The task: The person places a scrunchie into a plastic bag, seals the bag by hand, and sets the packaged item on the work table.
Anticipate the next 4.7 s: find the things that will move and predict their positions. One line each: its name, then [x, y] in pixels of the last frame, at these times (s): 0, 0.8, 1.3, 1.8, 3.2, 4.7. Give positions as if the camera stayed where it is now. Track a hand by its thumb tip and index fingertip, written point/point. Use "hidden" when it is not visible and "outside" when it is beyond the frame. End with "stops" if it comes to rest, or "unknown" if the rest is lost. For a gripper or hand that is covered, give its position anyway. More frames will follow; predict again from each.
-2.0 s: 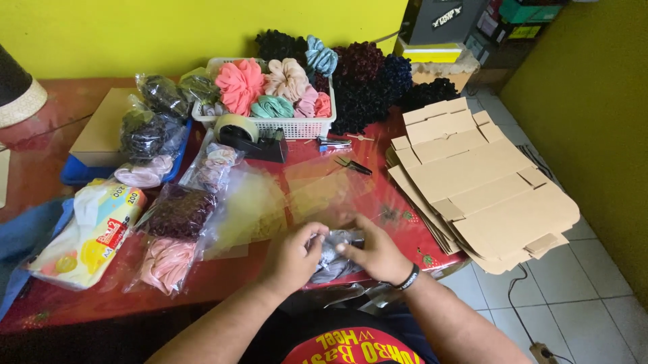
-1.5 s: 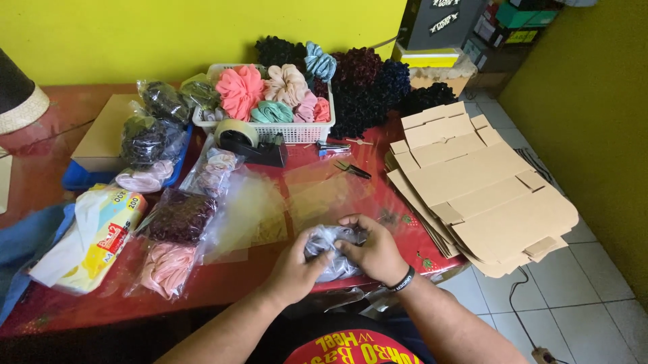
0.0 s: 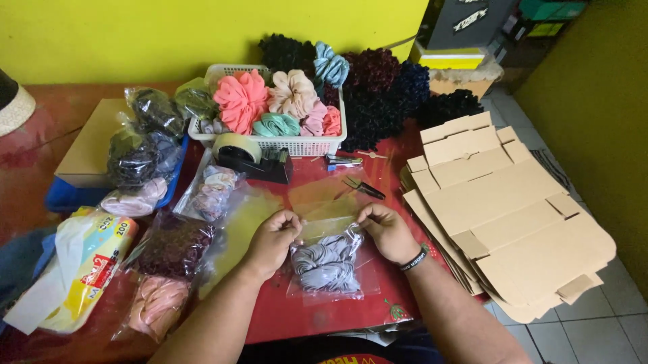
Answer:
grey scrunchie in a clear plastic bag: [327, 261] [328, 260] [326, 267] [331, 269] [338, 273] [336, 284]
left hand: [299, 227]/[299, 225] [302, 230]/[302, 220] [301, 230]/[301, 225] [317, 236]/[310, 228] [326, 268]/[330, 259] [327, 275]/[331, 265]
right hand: [362, 219]/[357, 220] [357, 232]/[355, 219] [354, 243]/[349, 223] [342, 239]/[344, 227] [356, 239]/[350, 221] [340, 238]/[341, 233]

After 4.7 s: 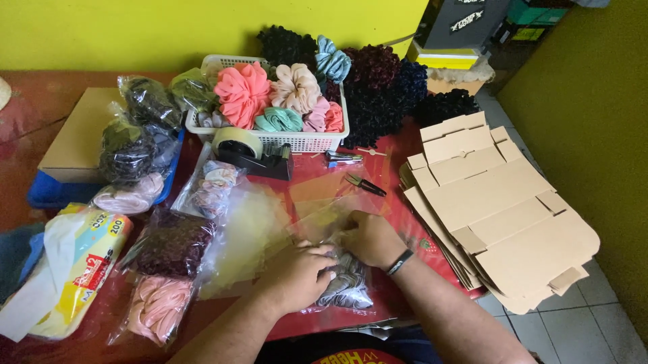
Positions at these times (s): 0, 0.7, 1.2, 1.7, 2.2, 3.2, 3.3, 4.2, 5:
grey scrunchie in a clear plastic bag: [342, 281] [339, 288] [334, 289] [337, 290] [337, 298] [355, 286] [355, 294] [324, 259] [327, 254]
left hand: [333, 272]/[337, 263] [334, 273]/[332, 267] [324, 259]/[329, 254] [326, 269]/[322, 245] [328, 273]/[327, 277] [347, 277]/[337, 287] [346, 285]/[335, 295] [305, 249]/[301, 252] [311, 244]/[301, 250]
right hand: [344, 235]/[345, 230] [348, 255]/[345, 258] [353, 264]/[339, 244] [344, 264]/[341, 252] [344, 283]/[341, 274] [373, 286]/[370, 256] [371, 287]/[366, 273] [334, 186]/[331, 187] [283, 143]/[289, 151]

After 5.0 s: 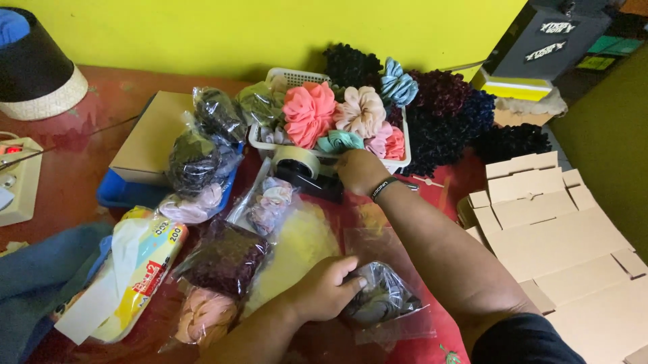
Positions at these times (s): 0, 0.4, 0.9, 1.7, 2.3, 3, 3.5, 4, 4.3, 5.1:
grey scrunchie in a clear plastic bag: [381, 293] [380, 298] [379, 300] [380, 301] [381, 304] [379, 296] [373, 294] [372, 286] [369, 284] [366, 277]
left hand: [364, 279]/[353, 284] [364, 283]/[363, 279] [363, 286]/[349, 289] [364, 287]/[349, 289] [364, 288]/[348, 290] [360, 278]/[348, 283] [358, 276]/[355, 280] [359, 270]/[356, 274] [359, 271]/[354, 273] [350, 271]/[350, 270]
right hand: [338, 164]/[342, 172] [331, 168]/[341, 172] [346, 187]/[348, 177] [350, 175]/[348, 180] [347, 173]/[346, 180] [365, 172]/[362, 178] [420, 214]/[404, 195] [443, 249]/[437, 240] [413, 287]/[420, 266] [397, 279]/[403, 275]

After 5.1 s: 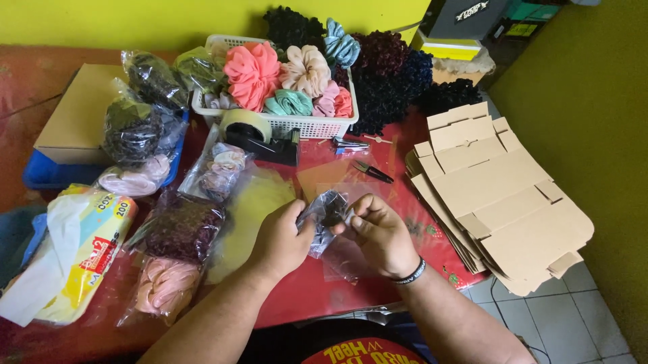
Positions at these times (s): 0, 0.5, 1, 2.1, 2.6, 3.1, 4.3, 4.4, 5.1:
grey scrunchie in a clear plastic bag: [324, 221] [325, 230] [323, 227] [320, 228] [322, 229] [333, 230] [329, 236] [332, 238] [383, 280]
left hand: [309, 219]/[309, 219] [321, 227]/[318, 220] [315, 224]/[314, 217] [317, 223]/[315, 220] [319, 225]/[315, 221] [335, 232]/[329, 220] [338, 225]/[328, 222] [331, 223]/[325, 224] [387, 279]/[382, 258]
right hand: [352, 218]/[357, 214] [345, 212]/[348, 204] [347, 222]/[349, 214] [326, 225]/[330, 218] [329, 226]/[336, 216] [328, 226]/[338, 189] [334, 227]/[343, 194] [337, 232]/[346, 198] [393, 268]/[401, 232]

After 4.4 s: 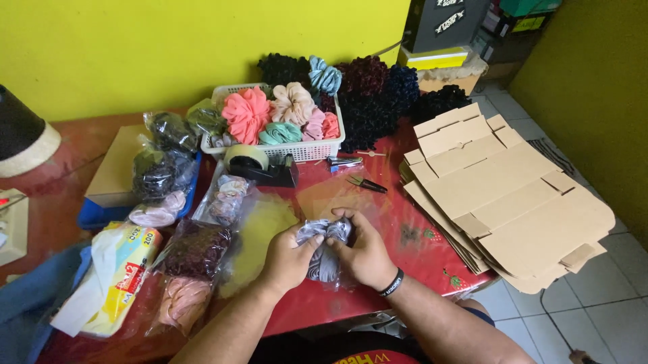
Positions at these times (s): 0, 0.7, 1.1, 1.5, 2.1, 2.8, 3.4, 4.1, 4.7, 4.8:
grey scrunchie in a clear plastic bag: [325, 249] [366, 281] [389, 297] [382, 299] [377, 289] [366, 292] [364, 289] [366, 296] [363, 292] [355, 292]
left hand: [322, 234]/[319, 236] [366, 279]/[364, 261] [377, 276]/[380, 280] [377, 279]/[380, 279] [377, 304]/[373, 277] [352, 289]/[360, 287] [359, 294]/[363, 274] [364, 312]/[367, 279] [357, 291]/[354, 276] [344, 275]/[346, 268]
right hand: [329, 242]/[335, 210] [375, 269]/[379, 235] [401, 285]/[404, 244] [391, 285]/[395, 247] [390, 274]/[391, 241] [380, 275]/[380, 241] [377, 278]/[380, 241] [381, 278]/[379, 243] [370, 285]/[380, 232] [363, 292]/[361, 253]

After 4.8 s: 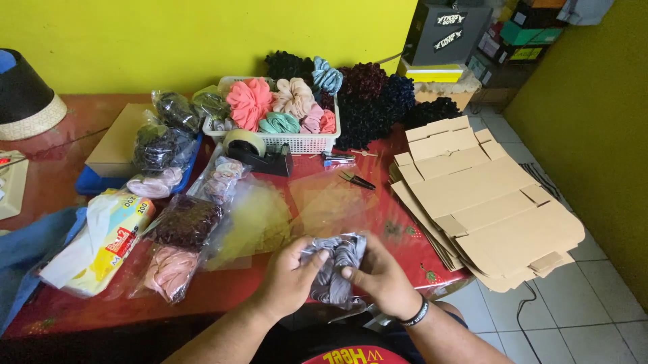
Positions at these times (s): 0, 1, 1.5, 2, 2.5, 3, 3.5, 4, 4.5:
grey scrunchie in a clear plastic bag: [335, 269] [165, 195] [158, 207] stops
black thread snips: [357, 181] [357, 181] [357, 181] [357, 181] [357, 181] [357, 181] [357, 181] [350, 172] [347, 159]
left hand: [326, 253]/[329, 248] [180, 206]/[163, 174] [220, 246]/[208, 213] [281, 254]/[264, 222] [282, 259]/[269, 262] [276, 252]/[272, 248] [340, 202]/[340, 198] [337, 235]/[341, 215] [331, 208]/[321, 178]
right hand: [343, 270]/[345, 236] [380, 226]/[377, 222] [361, 238]/[359, 225] [347, 251]/[345, 221] [361, 247]/[367, 222] [383, 252]/[387, 245] [366, 193]/[362, 185] [359, 177]/[349, 164] [341, 159]/[343, 159]

